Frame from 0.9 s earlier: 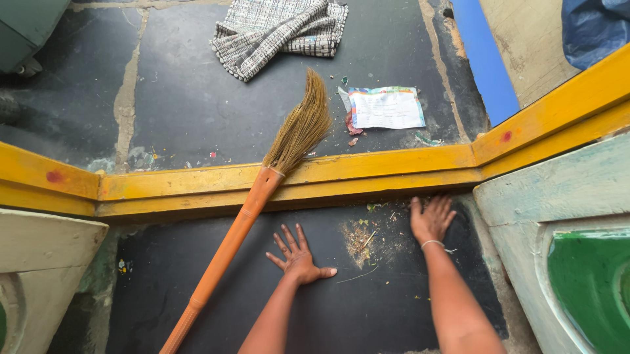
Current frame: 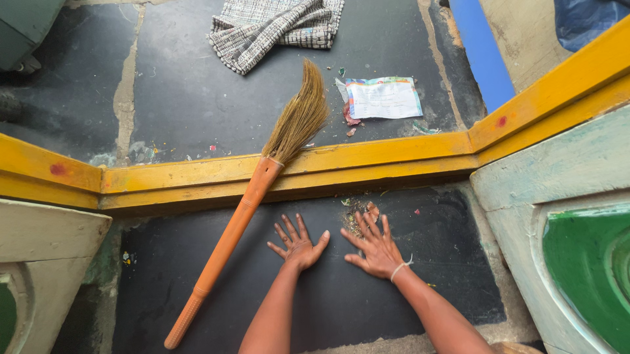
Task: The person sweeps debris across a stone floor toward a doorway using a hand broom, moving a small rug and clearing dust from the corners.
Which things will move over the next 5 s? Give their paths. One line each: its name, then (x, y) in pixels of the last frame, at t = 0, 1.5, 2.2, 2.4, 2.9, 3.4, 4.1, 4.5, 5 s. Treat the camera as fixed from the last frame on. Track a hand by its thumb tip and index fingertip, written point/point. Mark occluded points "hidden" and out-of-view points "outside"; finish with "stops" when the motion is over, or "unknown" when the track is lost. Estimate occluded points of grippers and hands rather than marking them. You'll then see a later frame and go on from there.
pile of dust and debris: (358, 222) (366, 229) (366, 229) (367, 221) (371, 223) (374, 224) (373, 220) (371, 217) (369, 214)
clump of debris with orange scrap: (372, 211) (387, 110) (379, 108) stops
right hand: (347, 259)/(343, 230) (387, 113)/(386, 110) (349, 291)/(339, 257) (340, 247)/(344, 214) (334, 229)/(333, 200) (417, 209)/(448, 202) (342, 262)/(344, 224) (345, 230)/(350, 198) (348, 251)/(353, 222)

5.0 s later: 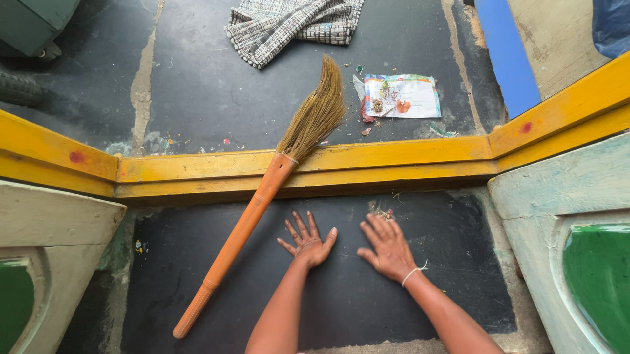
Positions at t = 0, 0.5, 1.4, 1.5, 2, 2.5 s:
pile of dust and debris: (382, 214) (385, 219) (392, 228) (392, 228) (392, 228) (387, 217)
right hand: (358, 251)/(365, 221) (367, 226)/(381, 199) (408, 157)/(403, 154) (413, 125)/(405, 120) (393, 260)/(419, 236) (361, 237)/(385, 207)

